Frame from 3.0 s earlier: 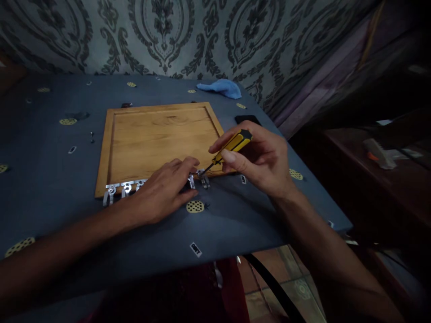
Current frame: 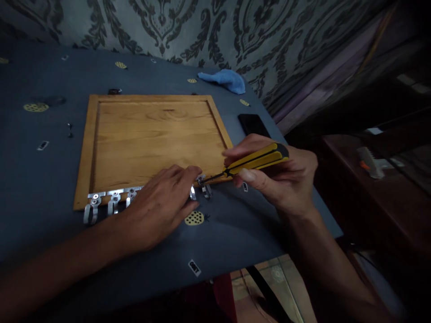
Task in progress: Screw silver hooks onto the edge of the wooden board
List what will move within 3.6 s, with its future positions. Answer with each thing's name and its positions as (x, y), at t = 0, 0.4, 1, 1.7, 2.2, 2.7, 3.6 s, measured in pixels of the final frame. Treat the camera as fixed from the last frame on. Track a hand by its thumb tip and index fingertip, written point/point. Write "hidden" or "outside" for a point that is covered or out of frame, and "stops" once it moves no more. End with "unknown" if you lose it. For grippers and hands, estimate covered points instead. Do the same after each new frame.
yellow and black screwdriver: (251, 161) (247, 167) (258, 163) (250, 163) (247, 167) (262, 160) (248, 166)
right hand: (232, 172)/(228, 159) (216, 175)/(226, 170) (238, 166)/(237, 169) (228, 173)/(224, 160) (219, 176)/(223, 169) (247, 164)/(239, 161) (227, 175)/(220, 164)

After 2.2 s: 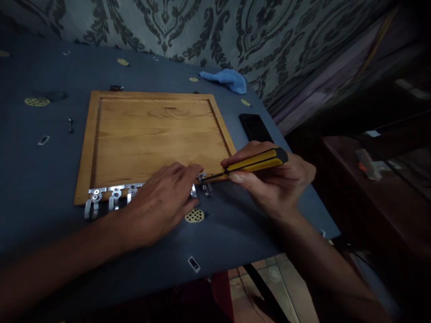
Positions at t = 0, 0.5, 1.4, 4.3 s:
yellow and black screwdriver: (249, 164) (264, 157) (251, 163) hidden
right hand: (221, 173)/(225, 166) (249, 161)/(241, 158) (229, 172)/(223, 161) (224, 160)/(210, 160)

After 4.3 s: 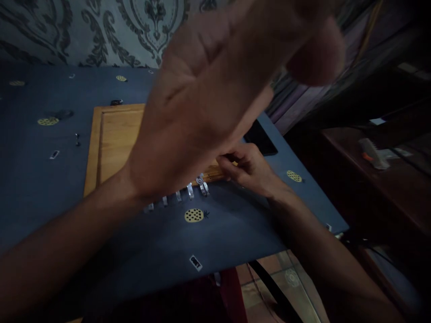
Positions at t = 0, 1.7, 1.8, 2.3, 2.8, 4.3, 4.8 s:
yellow and black screwdriver: hidden hidden hidden hidden hidden (235, 139) (171, 146)
right hand: (217, 160)/(204, 161) (219, 165)/(228, 176) (220, 165)/(228, 176) (221, 165)/(216, 177) (216, 158)/(201, 156) (222, 143)/(212, 137) (173, 148)/(167, 147)

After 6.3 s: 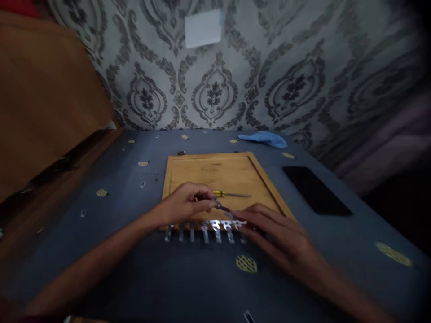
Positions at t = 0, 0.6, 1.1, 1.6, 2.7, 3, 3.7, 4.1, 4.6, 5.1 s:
silver hook: (222, 208) (283, 244) (278, 234) (273, 232) (271, 232) stops
left hand: (218, 206)/(213, 210) (257, 225)/(258, 222) (268, 248)/(274, 220) (269, 250)/(273, 222) (267, 244)/(274, 219) (268, 243)/(275, 219) (267, 243)/(273, 217) stops
right hand: (244, 226)/(231, 215) (288, 261)/(290, 269) (284, 247)/(281, 254) (278, 243)/(276, 253) (278, 241)/(276, 255) (279, 240)/(276, 255) (282, 240)/(278, 252) (286, 245)/(268, 232) (288, 248)/(272, 236) (290, 249)/(271, 238)

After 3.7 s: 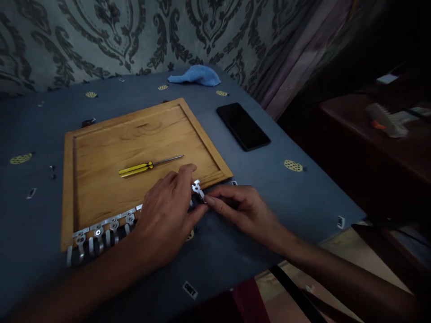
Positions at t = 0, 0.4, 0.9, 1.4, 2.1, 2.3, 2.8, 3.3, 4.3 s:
left hand: (198, 201)/(198, 173) (199, 202)/(195, 168) (199, 203)/(195, 171) (198, 202)/(196, 171) (188, 197)/(184, 162) (162, 188)/(155, 160) (117, 194)/(119, 184) (194, 216)/(187, 179) (190, 211)/(189, 178)
right hand: (205, 197)/(205, 209) (213, 197)/(197, 191) (215, 199)/(200, 194) (216, 200)/(200, 196) (221, 197)/(199, 197) (222, 195)/(198, 196) (217, 196)/(199, 198) stops

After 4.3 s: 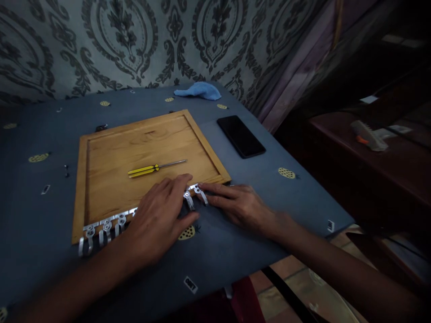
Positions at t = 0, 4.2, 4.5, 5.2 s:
small screw: (66, 166) hidden (111, 178) hidden

